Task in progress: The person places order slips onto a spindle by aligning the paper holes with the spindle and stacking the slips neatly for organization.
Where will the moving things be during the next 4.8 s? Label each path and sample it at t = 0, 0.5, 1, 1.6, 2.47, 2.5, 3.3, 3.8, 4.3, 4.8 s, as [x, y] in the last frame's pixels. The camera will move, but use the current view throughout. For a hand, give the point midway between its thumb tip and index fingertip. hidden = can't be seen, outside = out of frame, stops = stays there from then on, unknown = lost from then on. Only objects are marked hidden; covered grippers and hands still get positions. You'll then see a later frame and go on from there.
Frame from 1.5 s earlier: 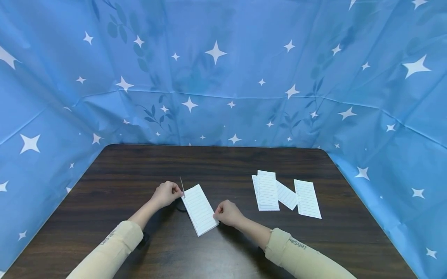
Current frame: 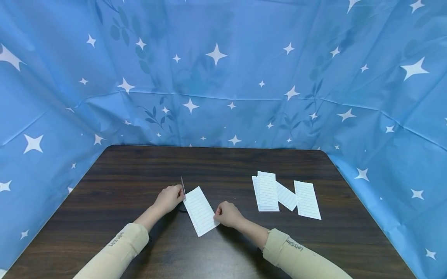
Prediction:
right hand: [220, 220] [220, 219] [221, 219] [218, 218] [232, 211] [233, 210] [251, 196] [261, 192] [267, 190] [269, 188]

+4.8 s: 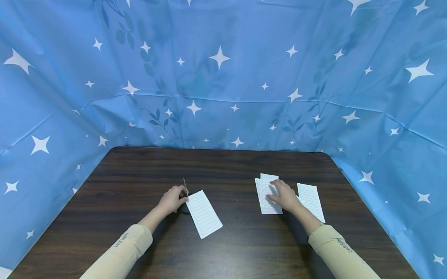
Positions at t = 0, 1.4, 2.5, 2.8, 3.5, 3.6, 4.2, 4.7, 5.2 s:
white lined order slip: [269, 193] [265, 192] [263, 190] [263, 188] [259, 186] [259, 186] [257, 183] [254, 181] [241, 185]
right hand: [272, 190] [273, 190] [280, 180] [280, 179] [271, 178] [271, 177] [273, 177] [268, 180] [255, 184]

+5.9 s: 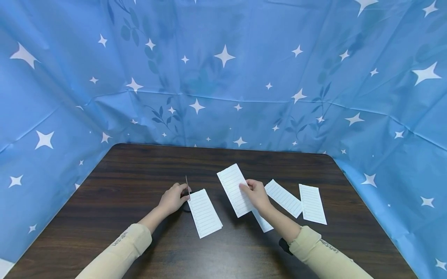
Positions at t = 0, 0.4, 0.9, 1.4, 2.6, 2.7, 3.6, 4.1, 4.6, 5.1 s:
white lined order slip: [235, 190] [235, 190] [236, 191] [236, 191] [230, 190] [228, 189] [208, 189] [202, 186] stops
left hand: [192, 195] [192, 196] [190, 199] [194, 202] [192, 200] [191, 199] [181, 182] [185, 172] [189, 175] [189, 175]
right hand: [243, 187] [243, 187] [243, 187] [244, 188] [236, 186] [234, 186] [214, 185] [209, 182] stops

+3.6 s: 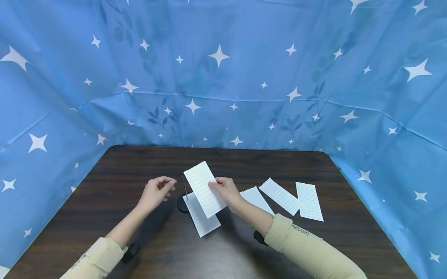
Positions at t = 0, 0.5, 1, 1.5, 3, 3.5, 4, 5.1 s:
white lined order slip: [205, 189] [199, 186] [198, 188] [197, 187] [200, 194] [199, 195] [201, 200] [202, 207]
left hand: [178, 183] [182, 172] [185, 175] [185, 175] [187, 181] [185, 181] [186, 186] [187, 195]
right hand: [211, 185] [206, 182] [204, 183] [204, 183] [206, 192] [212, 195] [213, 200] [215, 206]

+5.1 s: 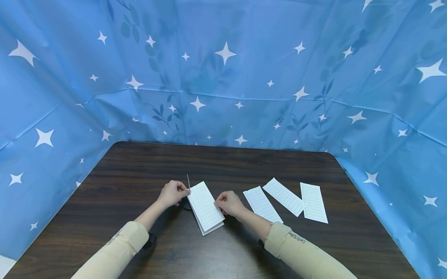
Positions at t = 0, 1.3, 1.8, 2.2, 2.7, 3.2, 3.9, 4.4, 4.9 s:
right hand: [219, 206] [220, 211] [220, 212] [220, 211] [220, 211] [220, 211] [219, 210] [226, 206] [237, 207]

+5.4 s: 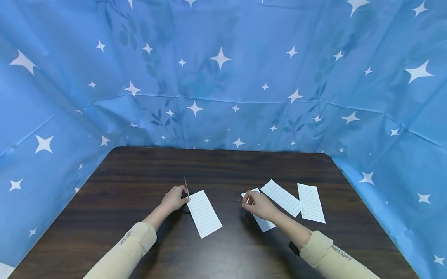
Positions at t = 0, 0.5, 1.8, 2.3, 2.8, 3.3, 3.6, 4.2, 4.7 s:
white lined order slip: [264, 222] [264, 222] [255, 206] [257, 207] [255, 204] [255, 201] [252, 201] [244, 200] [237, 201]
right hand: [247, 206] [260, 204] [268, 211] [267, 211] [268, 203] [267, 203] [264, 204] [254, 201] [247, 200]

